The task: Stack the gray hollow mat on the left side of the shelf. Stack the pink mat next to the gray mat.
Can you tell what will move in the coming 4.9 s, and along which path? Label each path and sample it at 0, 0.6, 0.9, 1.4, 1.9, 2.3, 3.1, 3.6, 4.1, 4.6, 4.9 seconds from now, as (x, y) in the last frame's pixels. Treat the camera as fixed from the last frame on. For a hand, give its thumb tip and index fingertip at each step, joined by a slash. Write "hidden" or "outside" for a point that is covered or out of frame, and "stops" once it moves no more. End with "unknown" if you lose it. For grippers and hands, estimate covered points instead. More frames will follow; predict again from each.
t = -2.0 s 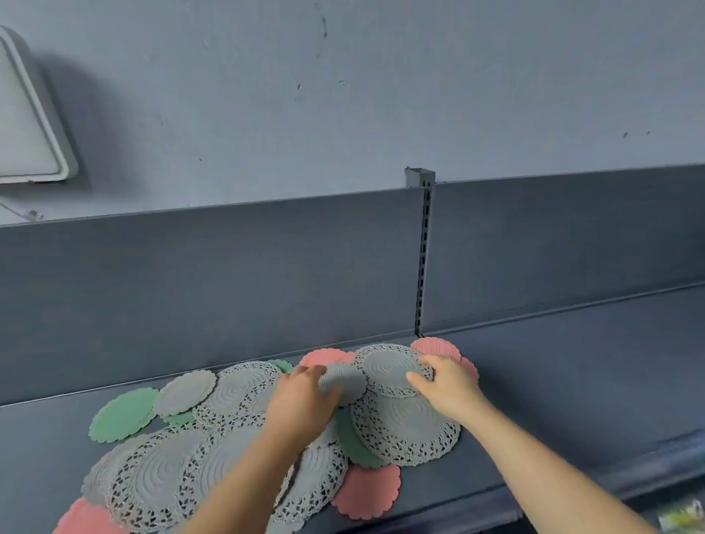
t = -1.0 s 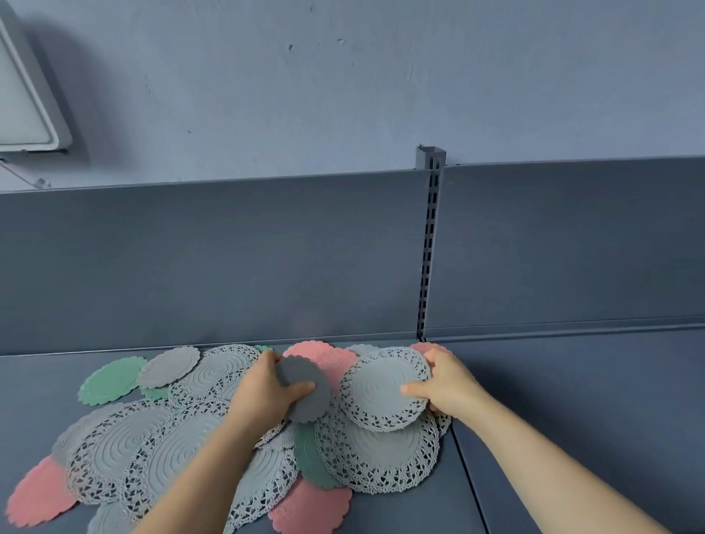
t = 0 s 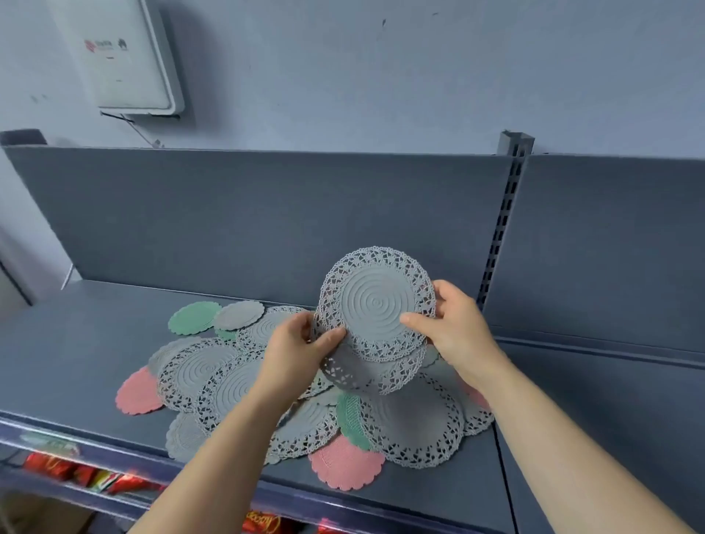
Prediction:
gray hollow lace mat: (377, 303) (124, 312) (85, 303) (91, 306) stops
gray hollow lace mat: (369, 350) (95, 347) (59, 329) (71, 325) (54, 319) stops
pink scalloped mat: (481, 353) (481, 353) (481, 353) (481, 353) (481, 353) (481, 353) (482, 359) (437, 324) (236, 318) (20, 341) outside
pink scalloped mat: (512, 387) (512, 387) (512, 387) (512, 387) (512, 387) (512, 387) (492, 393) (482, 370) (307, 317) (66, 329) (13, 346)
left hand: (345, 329)/(325, 344) (68, 324)/(59, 319) (32, 314)/(25, 304) (42, 311)/(40, 300) (111, 306)/(119, 298) (271, 336)/(286, 322) (475, 363)/(456, 344) (428, 327)/(415, 324) (228, 323)/(214, 326) outside outside
right hand: (401, 321)/(408, 296) (138, 316)/(151, 311) (97, 309)/(104, 300) (93, 309)/(118, 303) (152, 299)/(172, 288) (307, 344)/(325, 331) (494, 394)/(519, 385) (492, 371)/(495, 355) (311, 312)/(306, 302) (70, 324)/(67, 307) (13, 341)/(18, 325)

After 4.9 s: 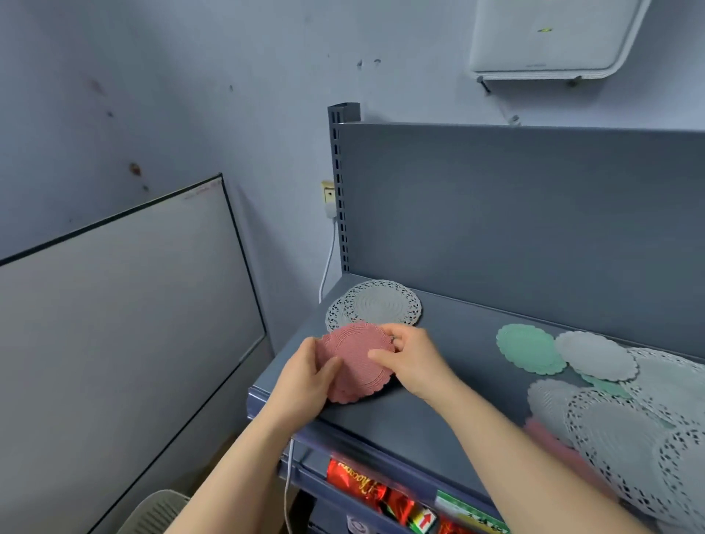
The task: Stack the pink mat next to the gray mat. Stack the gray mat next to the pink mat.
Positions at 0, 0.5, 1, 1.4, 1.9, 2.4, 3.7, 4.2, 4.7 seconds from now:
gray hollow lace mat: (382, 303) (382, 307) (372, 303) stops
gray hollow lace mat: (355, 314) (355, 314) (366, 304) (371, 304) hidden hidden hidden hidden hidden
small gray scalloped mat: outside outside outside outside outside outside outside (371, 376) (269, 350)
pink scalloped mat: (349, 364) (326, 371) (328, 373) (328, 373) hidden hidden hidden hidden hidden
pink scalloped mat: (360, 358) (326, 365) stops
pink scalloped mat: outside outside outside outside outside outside outside (467, 352) (337, 355)
left hand: (338, 354)/(329, 359) (318, 331)/(315, 319) (332, 313)/(336, 309) (357, 308)/(352, 294) (689, 439)/(681, 415) outside outside (372, 365)/(358, 355) (258, 337)/(247, 327)
right hand: (371, 356)/(366, 335) (380, 343)/(392, 313) (374, 327)/(384, 312) (414, 322)/(416, 306) outside outside outside (495, 345)/(489, 337) (346, 353)/(351, 342)

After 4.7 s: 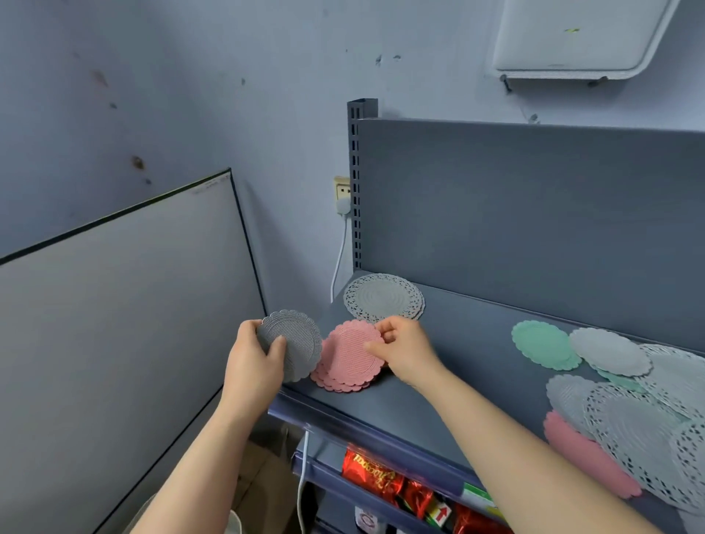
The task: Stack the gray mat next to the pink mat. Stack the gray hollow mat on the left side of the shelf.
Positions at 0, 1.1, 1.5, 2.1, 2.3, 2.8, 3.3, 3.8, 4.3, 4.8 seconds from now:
small gray scalloped mat: (289, 346) (415, 365) stops
gray hollow lace mat: outside outside outside outside outside outside outside outside (598, 322) (408, 291)
gray hollow lace mat: outside outside outside outside outside outside outside outside (638, 307) (432, 283)
left hand: (280, 333)/(268, 322) (405, 349)/(394, 331) (567, 386)/(555, 381) outside outside outside outside outside (576, 313)/(564, 311) (394, 275)/(380, 272)
right hand: (366, 349)/(371, 338) (443, 356)/(447, 343) (652, 394)/(649, 372) outside outside outside outside outside (697, 284)/(688, 270) (445, 271)/(446, 263)

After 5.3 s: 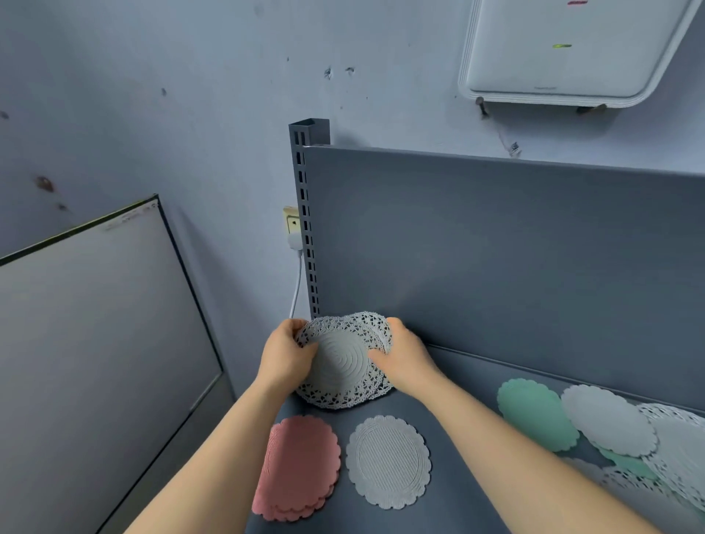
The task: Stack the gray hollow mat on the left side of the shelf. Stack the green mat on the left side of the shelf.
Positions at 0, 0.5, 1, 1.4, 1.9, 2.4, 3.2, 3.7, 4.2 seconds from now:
green scalloped mat: outside outside outside outside outside outside (525, 495) (408, 413) (440, 398)
green scalloped mat: hidden hidden hidden hidden outside outside (611, 516) (488, 420) (496, 374)
left hand: (313, 341)/(307, 323) (313, 340)/(312, 320) (544, 412)/(535, 394) outside outside outside (515, 493)/(480, 462) (394, 411)/(380, 402) (433, 396)/(409, 364)
right hand: (370, 349)/(381, 329) (371, 352)/(394, 325) (608, 415)/(605, 382) outside outside outside (611, 482)/(604, 462) (512, 415)/(513, 401) (519, 370)/(520, 358)

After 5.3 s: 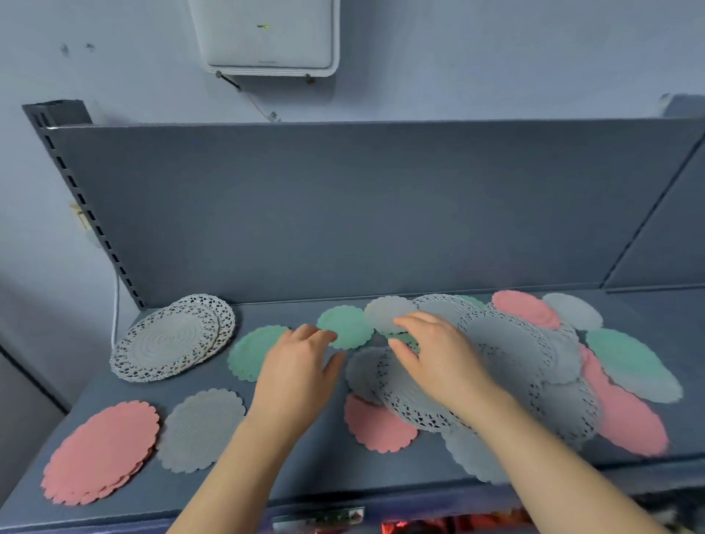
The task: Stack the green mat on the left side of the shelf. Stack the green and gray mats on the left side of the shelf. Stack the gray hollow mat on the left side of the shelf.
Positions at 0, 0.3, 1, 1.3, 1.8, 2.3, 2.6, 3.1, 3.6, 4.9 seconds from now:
green scalloped mat: (622, 352) (622, 352) (628, 355) (664, 341) (649, 295) (409, 325) (311, 341) (284, 339) (264, 353) (263, 354)
small gray scalloped mat: (648, 380) (648, 380) (648, 380) (652, 378) (620, 325) (360, 384) (222, 413) (219, 429) (227, 430) hidden
left hand: (342, 349)/(338, 335) (513, 362)/(506, 341) (619, 366)/(592, 345) (652, 381)/(600, 346) (598, 316)/(594, 314) (338, 372)/(324, 364) (201, 396)/(183, 383) (199, 417)/(188, 383) (211, 411)/(208, 379) (534, 337)/(494, 303)
right hand: (392, 334)/(391, 315) (553, 354)/(546, 332) (649, 368)/(656, 352) (686, 350)/(691, 342) (667, 305)/(667, 294) (424, 331)/(425, 318) (319, 346)/(321, 332) (291, 346)/(294, 332) (272, 350)/(283, 327) (557, 309)/(556, 295)

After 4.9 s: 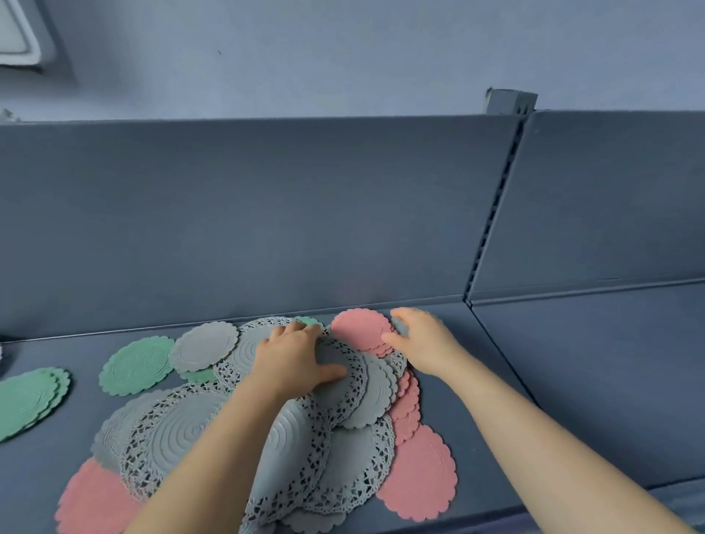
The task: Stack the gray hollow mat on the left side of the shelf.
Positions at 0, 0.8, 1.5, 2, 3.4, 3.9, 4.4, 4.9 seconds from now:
gray hollow lace mat: (319, 380) (274, 337) (251, 415) (263, 473) outside outside stops
gray hollow lace mat: (262, 451) (262, 451) (262, 451) (271, 490) outside outside stops
left hand: (347, 367)/(321, 326) (290, 307)/(242, 315) (248, 383)/(202, 395) (246, 488)/(202, 454) outside outside (133, 356)/(145, 338) (321, 379)/(304, 323)
right hand: (382, 331)/(394, 313) (357, 375)/(358, 337) (313, 388)/(313, 350) (292, 463)/(281, 393) outside outside (198, 345)/(208, 322) (366, 381)/(365, 340)

